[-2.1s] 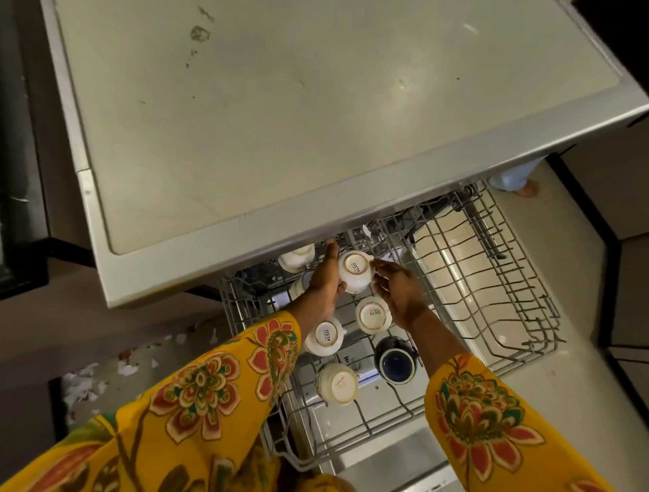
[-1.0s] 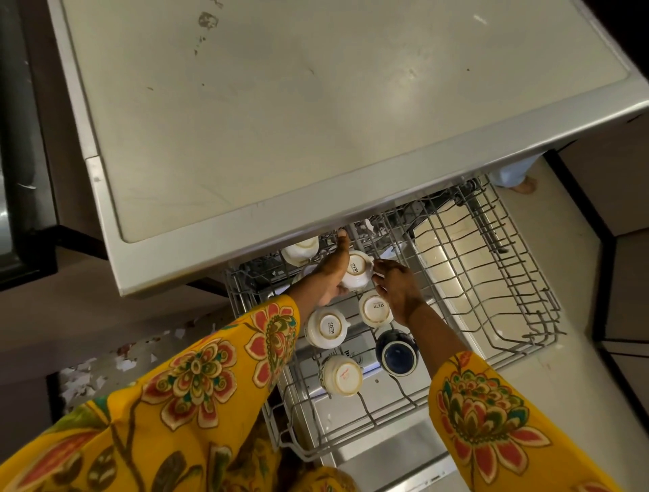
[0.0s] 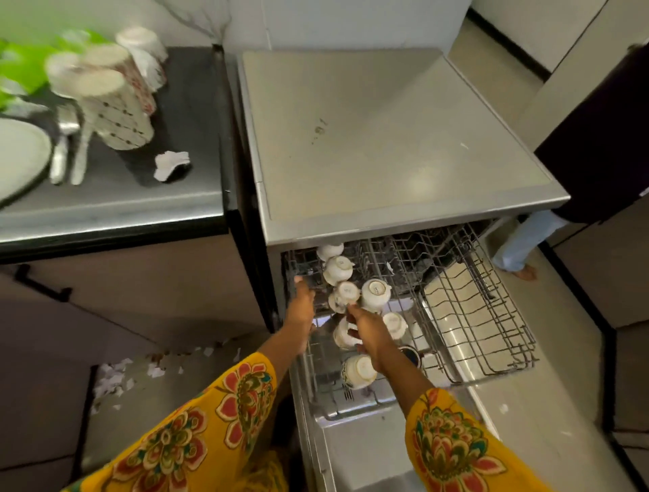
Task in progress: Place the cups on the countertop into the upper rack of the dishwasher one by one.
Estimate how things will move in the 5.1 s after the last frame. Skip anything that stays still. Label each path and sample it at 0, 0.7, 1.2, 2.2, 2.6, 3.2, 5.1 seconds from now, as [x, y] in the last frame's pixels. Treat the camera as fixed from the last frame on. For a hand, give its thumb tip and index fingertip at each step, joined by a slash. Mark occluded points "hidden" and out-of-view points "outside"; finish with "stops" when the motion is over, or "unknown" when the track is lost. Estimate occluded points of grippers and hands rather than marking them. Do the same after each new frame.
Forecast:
cream mug with black lattice pattern: [115, 110] [115, 110] [115, 110] [116, 130] [133, 169] [311, 251] hidden
left hand: [302, 276]/[315, 288] [71, 231]/[137, 233] [26, 138]/[87, 155] [70, 115]/[106, 119] [51, 140]/[111, 146] [272, 235]/[291, 231] unknown
right hand: [348, 303]/[341, 316] [178, 223]/[169, 243] [108, 128]/[125, 145] [84, 105]/[111, 111] [120, 155]/[143, 155] [323, 234]/[329, 231] unknown

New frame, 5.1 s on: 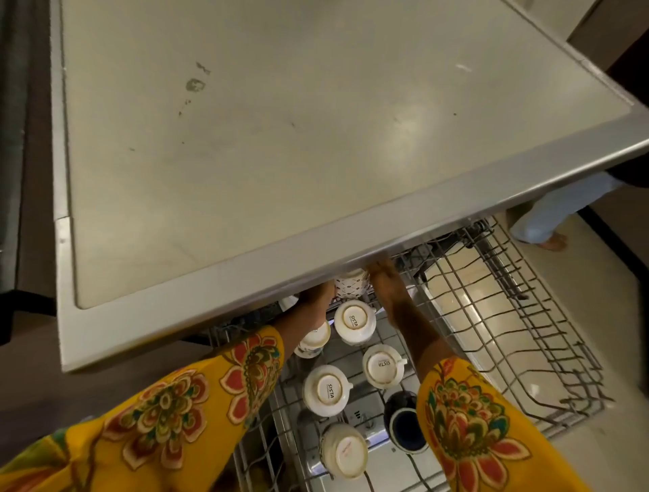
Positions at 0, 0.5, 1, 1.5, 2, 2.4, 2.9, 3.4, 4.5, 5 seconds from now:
mug with red flower pattern: outside outside outside outside outside outside outside outside outside [325, 482]

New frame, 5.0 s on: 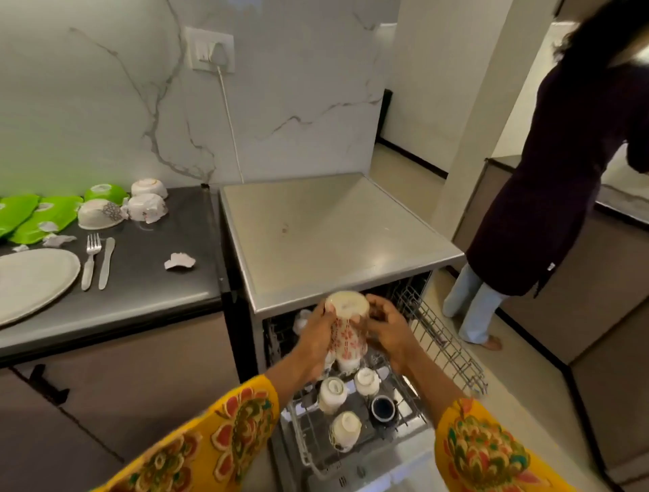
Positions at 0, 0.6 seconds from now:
mug with red flower pattern: [347, 323] [364, 363]
left hand: [331, 309]/[344, 302] [354, 348]/[361, 338]
right hand: [353, 322]/[360, 301] [370, 361]/[374, 339]

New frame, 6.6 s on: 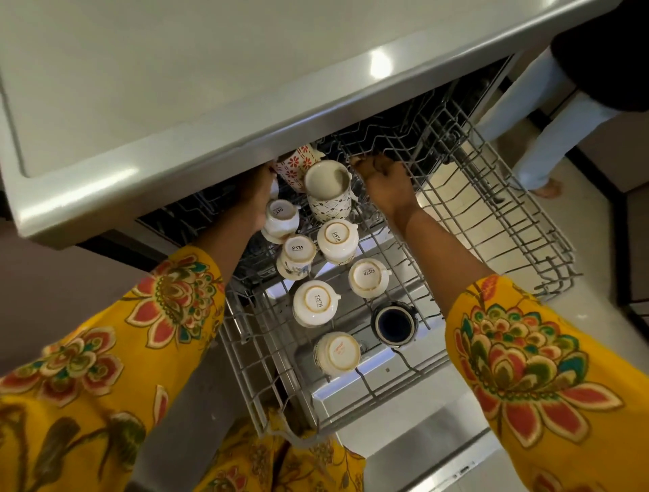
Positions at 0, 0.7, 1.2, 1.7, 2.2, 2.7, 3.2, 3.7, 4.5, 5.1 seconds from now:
left hand: [278, 158]/[283, 166] [127, 223]/[183, 219] outside outside outside outside outside outside unknown
right hand: [352, 158]/[349, 169] [208, 250]/[216, 264] outside outside outside outside outside outside outside outside

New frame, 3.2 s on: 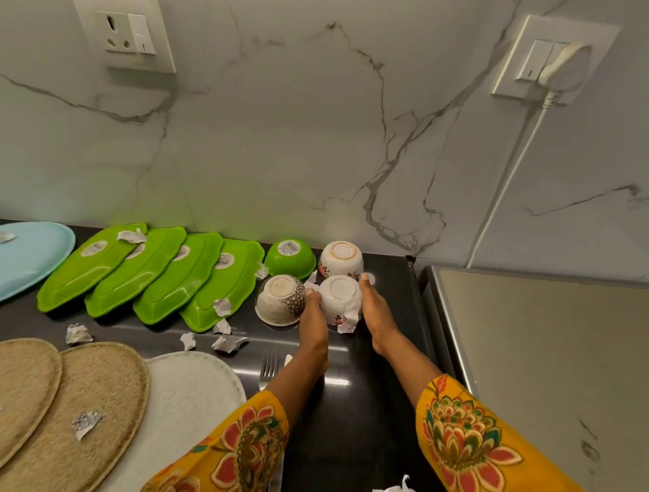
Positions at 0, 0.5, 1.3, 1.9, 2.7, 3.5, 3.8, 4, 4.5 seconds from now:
white bowl with flower print: [339, 298] [346, 291] [397, 491] outside outside outside outside outside outside
left hand: [312, 289]/[326, 289] [322, 279]/[335, 275] [336, 481]/[375, 459] outside outside outside outside outside outside
right hand: [360, 274]/[345, 280] [371, 284]/[365, 279] [418, 490]/[443, 437] outside outside outside outside outside outside

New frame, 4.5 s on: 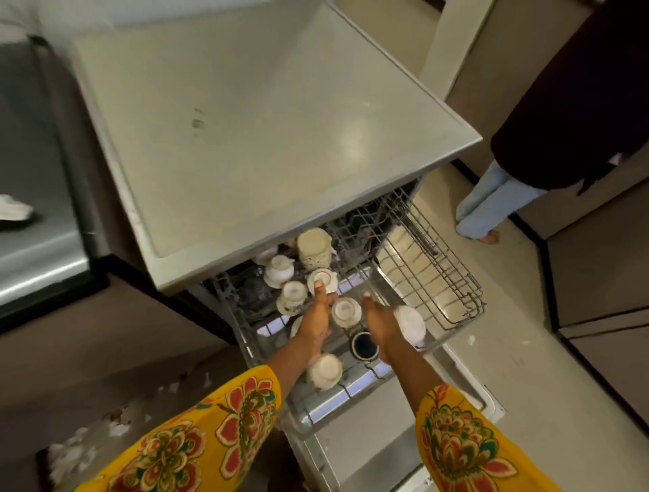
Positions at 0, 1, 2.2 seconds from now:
left hand: [320, 281]/[340, 292] outside outside
right hand: [366, 293]/[362, 305] outside outside

